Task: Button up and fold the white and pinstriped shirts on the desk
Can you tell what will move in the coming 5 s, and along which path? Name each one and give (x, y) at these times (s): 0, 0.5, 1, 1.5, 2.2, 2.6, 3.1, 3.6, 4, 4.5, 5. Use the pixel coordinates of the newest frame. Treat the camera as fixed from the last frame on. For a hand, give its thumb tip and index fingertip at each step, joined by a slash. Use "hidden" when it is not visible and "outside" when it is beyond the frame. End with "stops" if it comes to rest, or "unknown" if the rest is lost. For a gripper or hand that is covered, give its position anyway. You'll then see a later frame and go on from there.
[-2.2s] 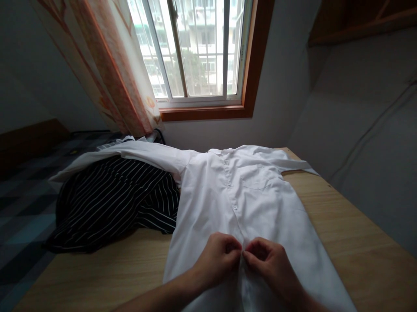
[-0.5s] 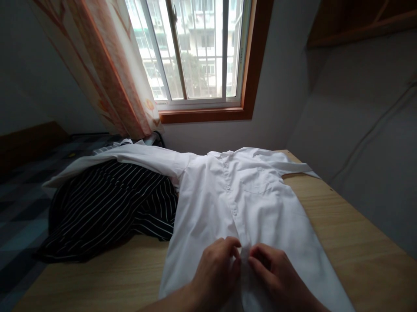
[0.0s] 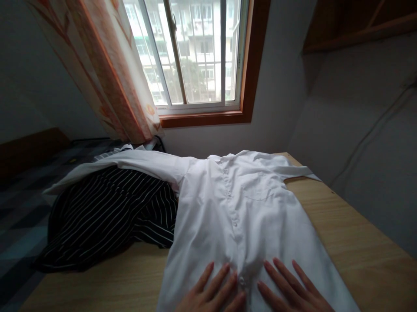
white button-up shirt: (235, 221) (233, 217) (234, 215) (235, 212) (234, 215) (237, 215) (237, 217) (240, 218) (239, 217) (237, 219) (236, 220)
left hand: outside/(251, 300) (245, 308)/(254, 264) unknown
right hand: outside/(257, 287) (279, 293)/(266, 267) (306, 179)/(303, 170) (277, 200)/(269, 197) (316, 176)/(318, 179) (290, 174)/(289, 176) (287, 193)/(279, 173) (294, 185)/(290, 184) (291, 194)/(284, 185) (289, 198)/(284, 198) (312, 187)/(312, 183)

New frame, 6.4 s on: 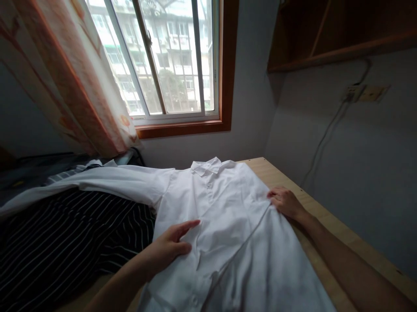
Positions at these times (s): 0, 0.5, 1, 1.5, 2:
white button-up shirt: (218, 229) (220, 227) (223, 225) (233, 225) (238, 226)
left hand: (190, 250)/(202, 223) (214, 264)/(218, 236) (217, 263)/(217, 233) (214, 264)/(215, 241) (226, 277)/(229, 249)
right hand: (273, 197)/(269, 197) (239, 189)/(243, 177) (271, 176)/(271, 180) (277, 177)/(281, 182) (285, 174)/(286, 175)

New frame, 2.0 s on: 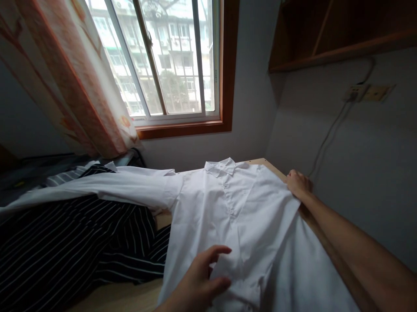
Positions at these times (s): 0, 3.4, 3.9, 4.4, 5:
white button-up shirt: (238, 229) (248, 220) (243, 222) (243, 225) (243, 231)
left hand: (225, 284)/(228, 254) (263, 304)/(275, 284) (87, 180)/(76, 186) unknown
right hand: (286, 175)/(287, 176) (256, 177)/(260, 171) (258, 178)/(261, 173) (258, 178)/(261, 173) (257, 185)/(245, 180)

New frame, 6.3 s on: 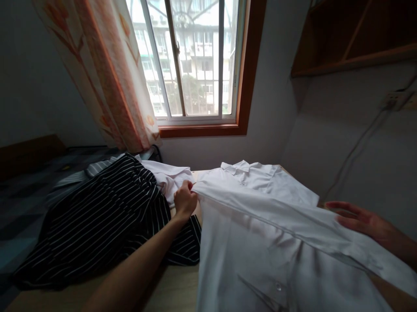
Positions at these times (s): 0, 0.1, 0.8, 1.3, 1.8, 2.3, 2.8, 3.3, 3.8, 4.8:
left hand: (190, 191)/(193, 189) (191, 192)/(195, 189) (191, 201)/(192, 202) (201, 189)/(201, 176) (227, 201)/(214, 186) (218, 190)/(217, 190) (220, 187)/(221, 184) (237, 240)/(247, 220) (236, 231)/(241, 209) (211, 188)/(205, 176)
right hand: (333, 216)/(323, 208) (333, 224)/(323, 214) (312, 251)/(306, 243) (313, 244)/(309, 230) (241, 269)/(233, 232) (305, 250)/(306, 247) (316, 245)/(316, 241) (314, 243)/(310, 232) (259, 276)/(247, 237) (258, 245)/(252, 219)

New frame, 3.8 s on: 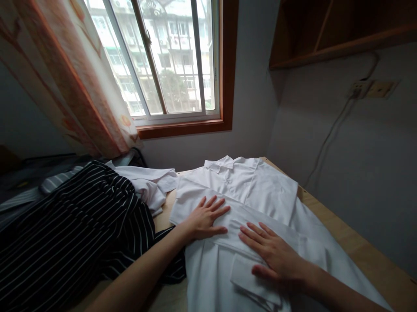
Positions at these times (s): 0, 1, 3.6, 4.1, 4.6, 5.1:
white button-up shirt: (241, 230) (241, 230) (237, 236) (244, 234) (243, 229) (242, 220)
left hand: (226, 231)/(230, 208) (198, 189)/(190, 178) (183, 175)/(185, 169) (214, 184)/(214, 175) (205, 185)/(201, 177) (203, 189)/(199, 180)
right hand: (251, 275)/(237, 236) (248, 244)/(241, 217) unknown

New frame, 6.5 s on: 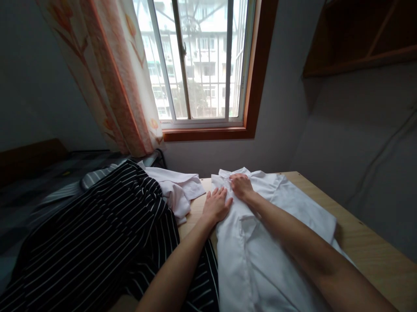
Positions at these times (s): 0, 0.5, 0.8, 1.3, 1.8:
white button-up shirt: (275, 242) (276, 251) (278, 260) (283, 270) (272, 261)
right hand: (229, 180)/(228, 180) (227, 228)/(224, 204) (239, 291)/(219, 251) outside outside

